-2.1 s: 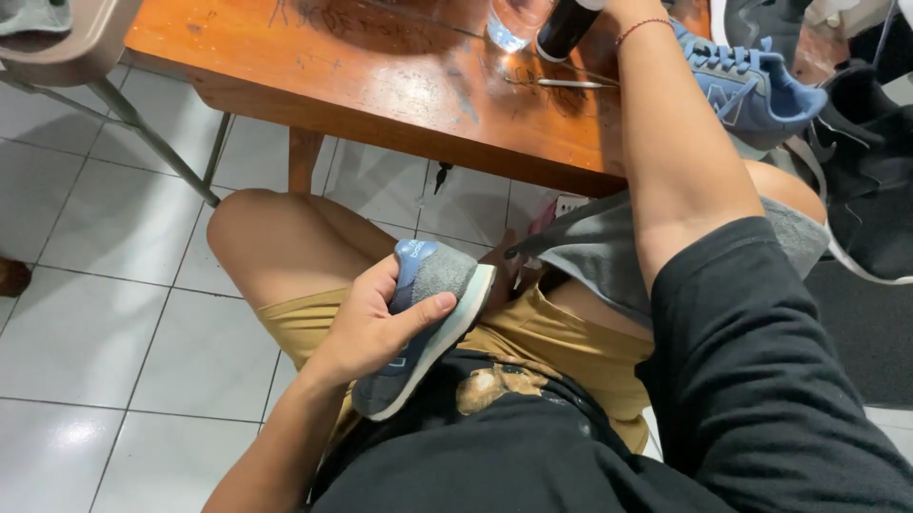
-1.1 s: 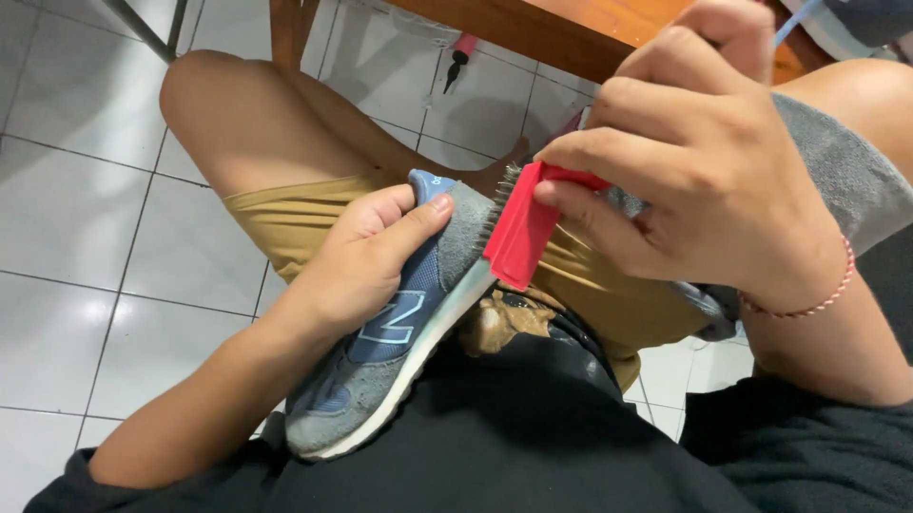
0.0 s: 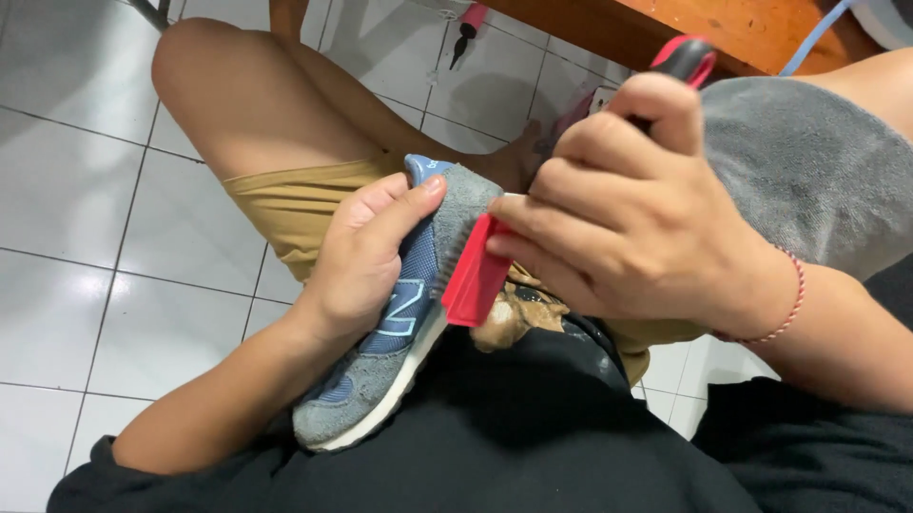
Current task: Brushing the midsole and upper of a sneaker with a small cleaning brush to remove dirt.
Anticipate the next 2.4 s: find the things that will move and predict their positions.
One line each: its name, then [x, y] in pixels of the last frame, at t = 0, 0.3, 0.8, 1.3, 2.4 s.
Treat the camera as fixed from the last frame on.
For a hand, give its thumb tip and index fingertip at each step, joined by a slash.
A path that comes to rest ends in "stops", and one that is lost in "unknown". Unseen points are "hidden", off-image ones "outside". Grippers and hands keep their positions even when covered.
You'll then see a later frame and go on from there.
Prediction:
red cleaning brush: [506, 235] [538, 185] [500, 238] [543, 155] [507, 225]
right hand: [499, 208]/[518, 181] [520, 155]/[544, 129] [489, 219]/[508, 186] [514, 171]/[533, 152] [496, 219]/[519, 195]

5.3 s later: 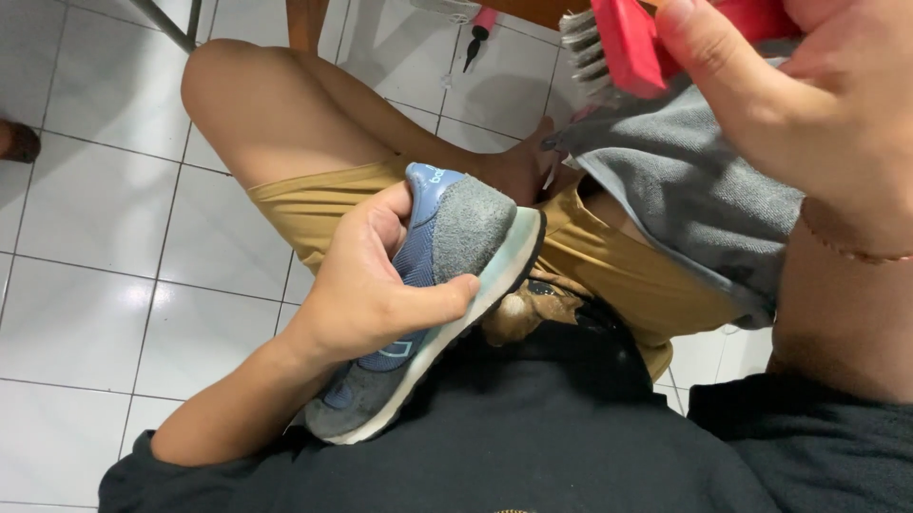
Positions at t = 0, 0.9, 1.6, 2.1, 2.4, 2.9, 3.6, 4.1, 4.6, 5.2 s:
blue and grey New Balance sneaker: [424, 292] [430, 279] [445, 258] [446, 263] [447, 263] [461, 261] [454, 259] [455, 265] [448, 253] [462, 259]
red cleaning brush: hidden [655, 74] [551, 221] [565, 176] [542, 242] [609, 114] [583, 168] [617, 109] [538, 252] [698, 43]
left hand: [477, 277]/[483, 218] [471, 237]/[456, 208] [456, 214]/[422, 247] [459, 221]/[438, 247] [456, 225]/[433, 249] [456, 248]/[451, 252] [443, 259]/[456, 235] [446, 244]/[434, 258] [442, 224]/[419, 247] [498, 304]/[460, 244]

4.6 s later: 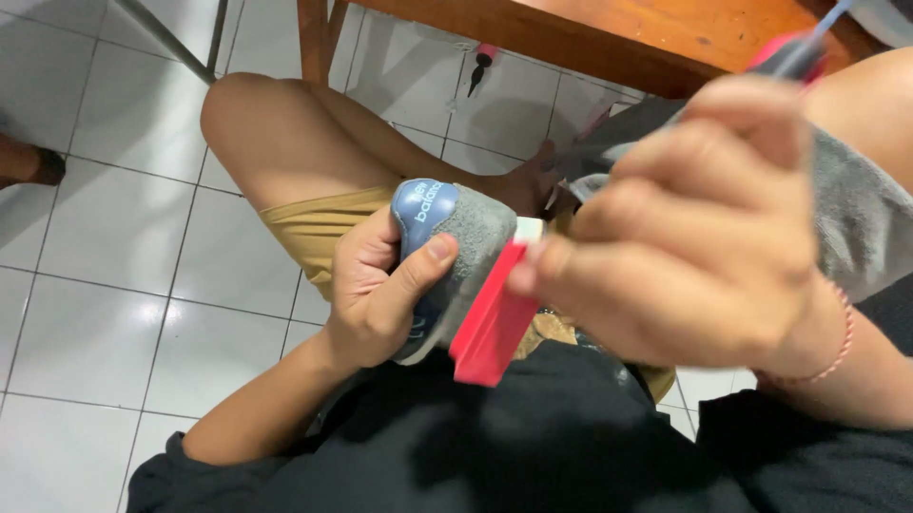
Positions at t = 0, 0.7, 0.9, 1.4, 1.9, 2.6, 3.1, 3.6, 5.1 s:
blue and grey New Balance sneaker: [449, 268] [463, 274] [468, 270] [464, 263] [433, 239] [441, 255] [446, 261] [444, 248] [459, 251]
red cleaning brush: [531, 268] [688, 70] [677, 78] [665, 92] [587, 215] [612, 214] [632, 214] [591, 258] [575, 258]
left hand: [443, 241]/[421, 262] [497, 317]/[461, 260] [494, 315]/[458, 261] [483, 305]/[464, 238] [489, 268]/[410, 278] [501, 315]/[426, 302] [503, 327]/[438, 307] [496, 302]/[418, 293] [487, 242]/[450, 259]
right hand: [534, 206]/[570, 220] [696, 26]/[727, 38] [687, 34]/[718, 41] [666, 48]/[698, 55] [575, 181]/[607, 189] [569, 196]/[608, 199] [577, 180]/[624, 183] [572, 242]/[617, 230] [544, 203]/[588, 215]

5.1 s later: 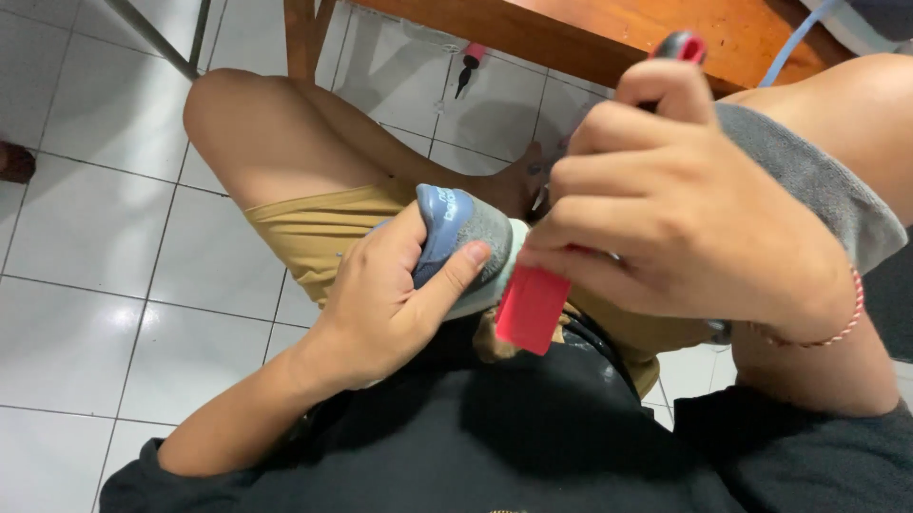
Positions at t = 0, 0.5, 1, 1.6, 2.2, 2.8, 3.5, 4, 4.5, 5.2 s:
blue and grey New Balance sneaker: [445, 254] [442, 266] [435, 267] [438, 273] [436, 258] [416, 234] [392, 253] [421, 277] [446, 284] [422, 280]
red cleaning brush: [559, 259] [597, 226] [623, 192] [675, 127] [638, 110] [621, 78] [650, 93] [615, 131] [555, 177] [492, 250]
left hand: [473, 245]/[436, 262] [475, 283]/[424, 293] [470, 292]/[406, 300] [480, 307]/[421, 308] [502, 324]/[444, 266] [452, 292]/[432, 208] [430, 247]/[405, 191] [420, 192]/[418, 237] [461, 189]/[480, 230] [447, 181]/[466, 219]
right hand: [529, 206]/[571, 218] [556, 204]/[617, 215] [571, 204]/[624, 183] [661, 73]/[678, 86] [629, 77]/[653, 91] [624, 91]/[621, 60] [684, 106]/[641, 116] [629, 86]/[643, 75] [545, 167]/[549, 169] [485, 240]/[502, 241]

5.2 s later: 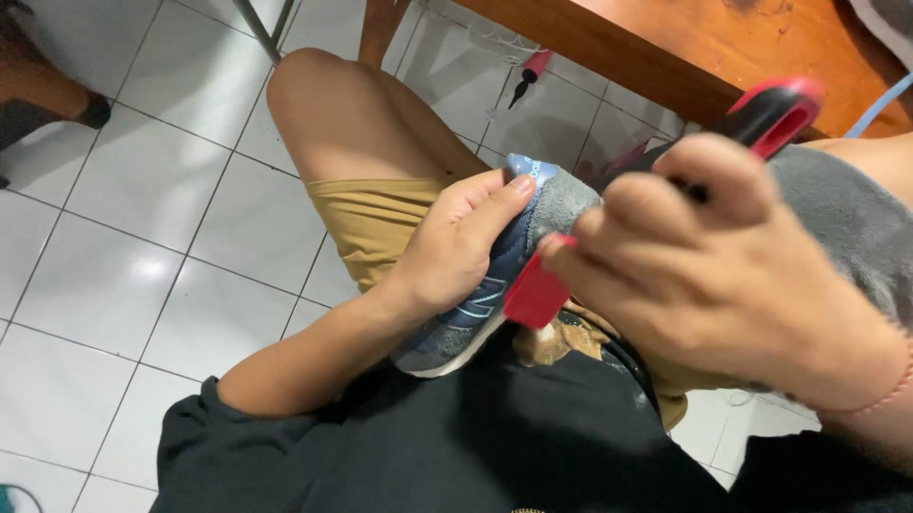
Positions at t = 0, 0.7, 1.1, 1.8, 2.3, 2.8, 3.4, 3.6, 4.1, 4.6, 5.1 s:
blue and grey New Balance sneaker: [488, 271] [491, 266] [494, 266] [494, 265] [513, 259] [518, 262] [525, 272] [526, 275] [516, 263] [492, 272] [494, 267]
red cleaning brush: [578, 249] [591, 231] [747, 76] [715, 118] [660, 187] [621, 231] [628, 204] [656, 212] [598, 271] [602, 245] [650, 172]
left hand: [530, 179]/[541, 219] [524, 175]/[522, 220] [519, 187]/[525, 219] [538, 215]/[547, 210] [517, 190]/[501, 247] [523, 196]/[495, 256] [524, 202]/[502, 264] [529, 204]/[488, 260] [519, 190]/[483, 250] [512, 175]/[495, 236] [512, 162]/[533, 218]
right hand: [576, 238]/[587, 242] [587, 182]/[589, 196] [742, 47]/[753, 48] [722, 74]/[729, 76] [644, 134]/[665, 135] [624, 172]/[630, 186] [603, 178]/[657, 209] [628, 153]/[676, 176] [601, 206]/[630, 222] [617, 248]/[591, 235] [617, 150]/[632, 184]

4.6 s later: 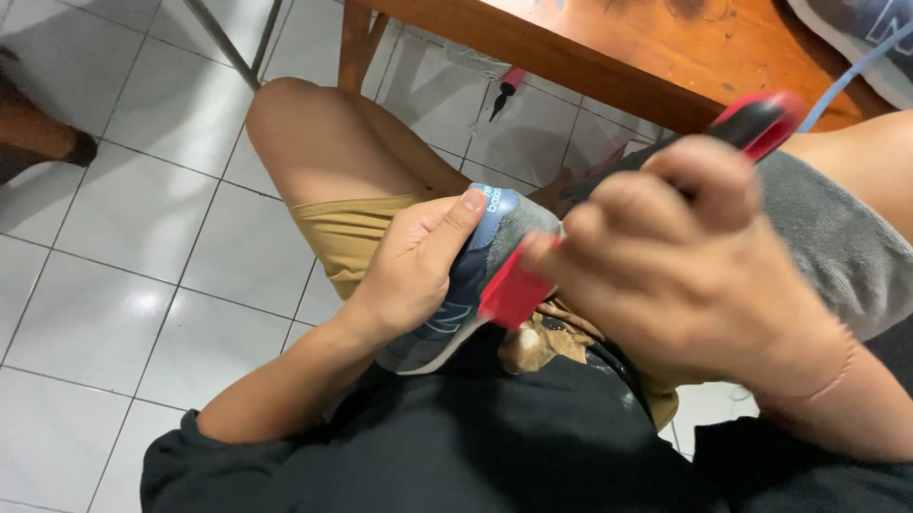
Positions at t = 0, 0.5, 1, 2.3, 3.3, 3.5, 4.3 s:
blue and grey New Balance sneaker: [464, 282] [468, 277] [454, 273] [481, 249] [451, 284] [455, 284] [466, 286]
red cleaning brush: [556, 249] [597, 178] [654, 123] [655, 143] [539, 262] [583, 191] [634, 132]
left hand: [476, 189]/[465, 247] [478, 176]/[503, 227] [465, 168]/[479, 220] [504, 269]/[516, 200] [495, 181]/[512, 195] [502, 189]/[521, 206] [502, 194]/[501, 231]
right hand: [569, 252]/[547, 241] [565, 159]/[583, 190] [635, 85]/[659, 109] [646, 101]/[669, 113] [518, 245]/[534, 255] [546, 175]/[558, 197] [596, 113]/[637, 150]

